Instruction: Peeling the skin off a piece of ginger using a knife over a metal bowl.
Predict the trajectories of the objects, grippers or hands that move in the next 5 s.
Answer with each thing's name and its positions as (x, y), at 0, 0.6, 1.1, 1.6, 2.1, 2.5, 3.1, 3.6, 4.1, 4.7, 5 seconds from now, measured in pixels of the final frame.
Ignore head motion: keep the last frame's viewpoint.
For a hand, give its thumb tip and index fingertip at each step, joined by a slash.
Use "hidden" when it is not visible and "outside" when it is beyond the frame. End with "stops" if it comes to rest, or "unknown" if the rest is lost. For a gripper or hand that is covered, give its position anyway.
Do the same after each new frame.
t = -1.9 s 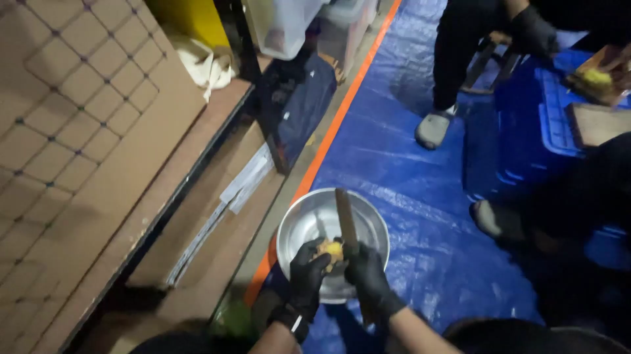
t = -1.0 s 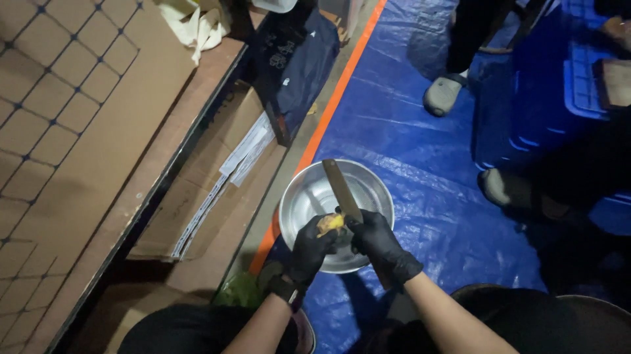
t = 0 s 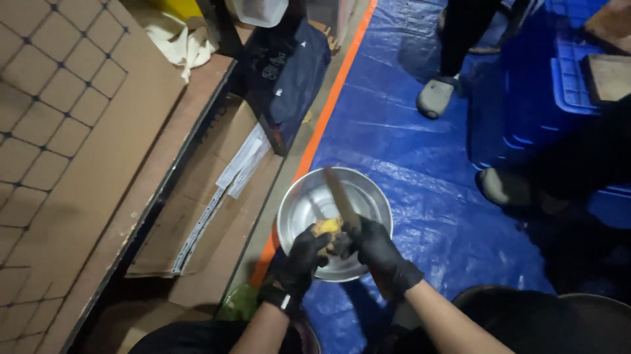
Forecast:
piece of ginger: (327, 230) (325, 231) (323, 218) (332, 222) (330, 224) (325, 222) (325, 225) (331, 226) (326, 224) (324, 232) (321, 231)
long knife with orange handle: (353, 224) (349, 223) (341, 214) (354, 214) (354, 214) (352, 218) (343, 221) (357, 213) (352, 215) (349, 224) (349, 225)
left hand: (330, 235)/(335, 224) (326, 227)/(327, 222) (326, 213)/(328, 207) (335, 217)/(337, 211) (330, 219)/(332, 215) (322, 216)/(326, 213) (323, 216)/(328, 213) (325, 221)/(329, 220) (323, 219)/(328, 222) (319, 222)/(323, 222) (317, 223)/(320, 221)
right hand: (343, 222)/(334, 227) (344, 222)/(340, 213) (333, 217)/(336, 207) (339, 210)/(339, 209) (347, 221)/(343, 214) (344, 221)/(341, 216) (330, 224)/(331, 208) (337, 224)/(335, 220) (345, 212)/(336, 211) (343, 228)/(338, 226) (341, 230)/(337, 226)

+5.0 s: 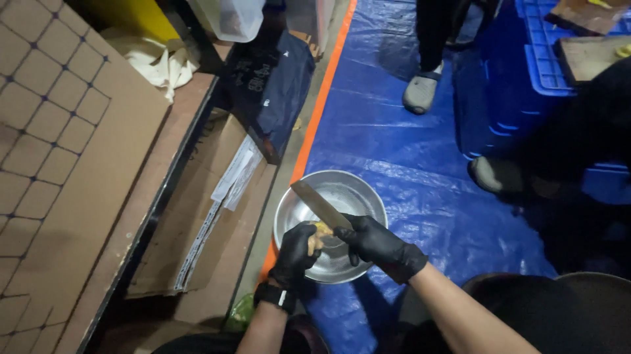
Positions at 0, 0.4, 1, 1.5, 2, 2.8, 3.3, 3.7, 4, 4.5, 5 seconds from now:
piece of ginger: (317, 235) (319, 233) (323, 229) (324, 226) (329, 222) (322, 235) (321, 241) (320, 238) (324, 240) (319, 238) (320, 236)
long knife with orange handle: (342, 226) (340, 224) (353, 215) (348, 216) (349, 211) (346, 218) (338, 232) (343, 227) (344, 223) (333, 227) (337, 220)
left hand: (313, 227)/(316, 225) (317, 223)/(324, 223) (318, 230)/(320, 220) (324, 229)/(326, 214) (333, 227)/(324, 216) (339, 250)/(325, 222) (344, 256)/(325, 232) (338, 254)/(325, 237) (340, 257)/(328, 242) (328, 243)/(318, 236) (328, 248)/(314, 236)
right hand: (334, 231)/(331, 228) (325, 231)/(324, 218) (342, 208)/(335, 213) (340, 213)/(334, 224) (339, 214)/(327, 207) (344, 223)/(334, 235) (332, 234)/(326, 225) (331, 230)/(335, 246) (333, 227)/(334, 241) (330, 238)/(325, 230) (329, 225)/(326, 225)

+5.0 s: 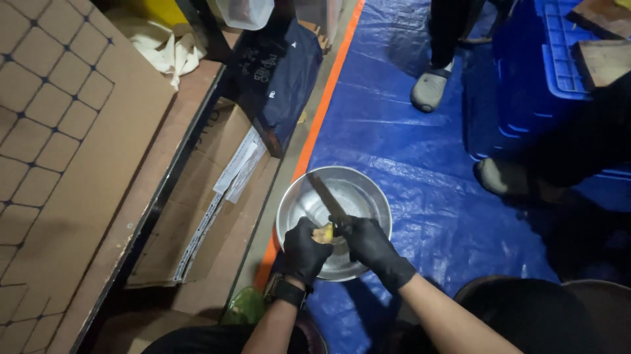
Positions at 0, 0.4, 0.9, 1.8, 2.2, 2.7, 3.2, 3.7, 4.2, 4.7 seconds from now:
piece of ginger: (323, 234) (327, 232) (324, 216) (322, 211) (320, 212) (324, 211) (320, 222) (324, 219) stops
long knife with orange handle: (341, 218) (351, 216) (344, 209) (354, 201) (345, 210) (351, 203) (347, 211) (351, 205) stops
left hand: (331, 246)/(317, 234) (321, 227)/(319, 229) (324, 223)/(320, 211) (340, 221)/(314, 194) (339, 217)/(321, 196) (341, 222)/(326, 198) (337, 223)/(330, 205) (337, 221)/(331, 204) (337, 223)/(331, 206) (343, 230)/(334, 207)
right hand: (333, 224)/(330, 223) (345, 221)/(340, 224) (333, 212)/(333, 210) (344, 204)/(347, 189) (337, 210)/(337, 217) (344, 204)/(339, 213) (338, 218)/(334, 216) (344, 211)/(335, 210) (337, 206)/(335, 222) (341, 208)/(334, 215)

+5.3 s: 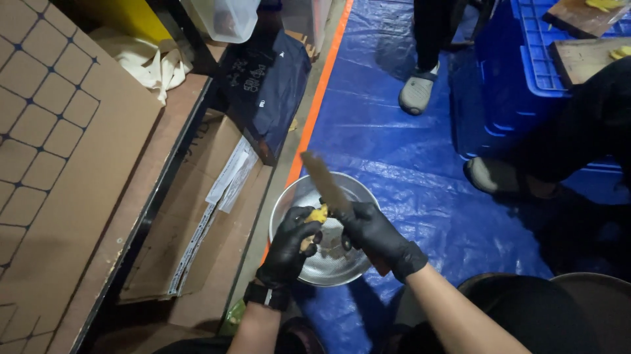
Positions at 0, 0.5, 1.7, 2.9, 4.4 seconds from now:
piece of ginger: (314, 221) (317, 228) (319, 231) (321, 210) (314, 231)
long knife with orange handle: (341, 208) (340, 207) (344, 211) (343, 199) (328, 215)
left hand: (322, 223)/(312, 211) (322, 215)/(322, 219) (322, 240)/(330, 229) (324, 215)/(323, 204) (312, 218)/(319, 227)
right hand: (334, 214)/(328, 219) (331, 205)/(326, 212) (334, 209)/(324, 214) (334, 204)/(327, 208) (323, 213)/(318, 192)

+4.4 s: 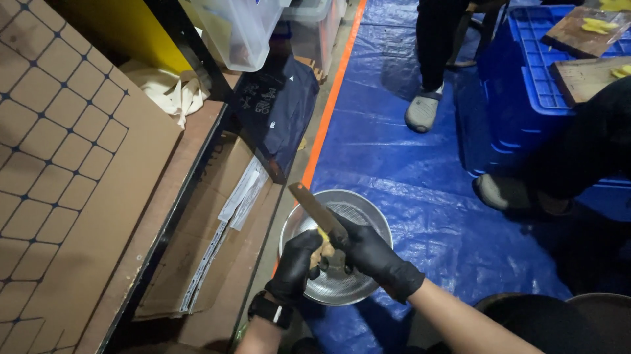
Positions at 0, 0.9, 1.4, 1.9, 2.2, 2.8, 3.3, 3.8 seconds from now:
long knife with orange handle: (336, 232) (346, 230) (342, 233) (347, 227) (343, 232) (345, 227) (346, 227) (357, 225)
left hand: (320, 235)/(327, 243) (328, 246)/(328, 242) (334, 246)/(327, 237) (333, 241)/(333, 250) (334, 239)/(327, 247) (336, 242)/(331, 244) (335, 240)/(333, 241) (326, 236)/(328, 233)
right hand: (331, 230)/(326, 209) (333, 234)/(332, 246) (335, 241)/(331, 231) (340, 227)/(329, 228) (337, 233)/(327, 229) (350, 241)/(330, 235) (341, 231)/(330, 229) (349, 219)/(347, 212)

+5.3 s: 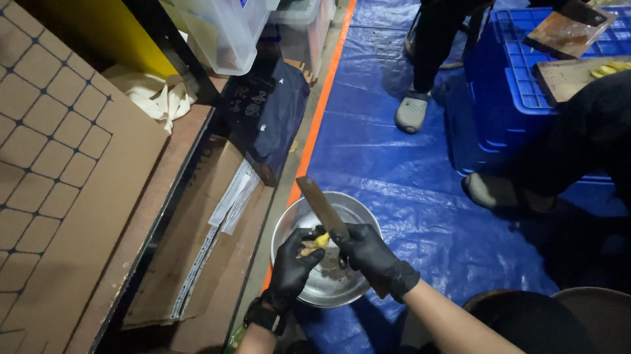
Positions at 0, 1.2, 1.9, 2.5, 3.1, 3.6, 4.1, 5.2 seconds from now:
piece of ginger: (315, 244) (311, 246) (312, 243) (310, 242) (311, 243) (313, 237) (311, 245) (314, 229)
long knife with orange handle: (338, 230) (334, 234) (335, 235) (337, 241) (339, 240) (345, 227) (342, 228) (326, 242)
left hand: (323, 251)/(322, 232) (324, 251)/(314, 238) (329, 247)/(320, 232) (327, 240)/(316, 226) (327, 240)/(316, 223) (322, 242)/(314, 221) (329, 256)/(316, 231) (325, 248)/(315, 217)
right hand: (330, 232)/(330, 246) (327, 234)/(322, 241) (332, 246)/(325, 227) (327, 236)/(322, 237) (330, 240)/(326, 231) (333, 232)/(333, 220) (328, 231)/(337, 238) (324, 259)/(325, 215)

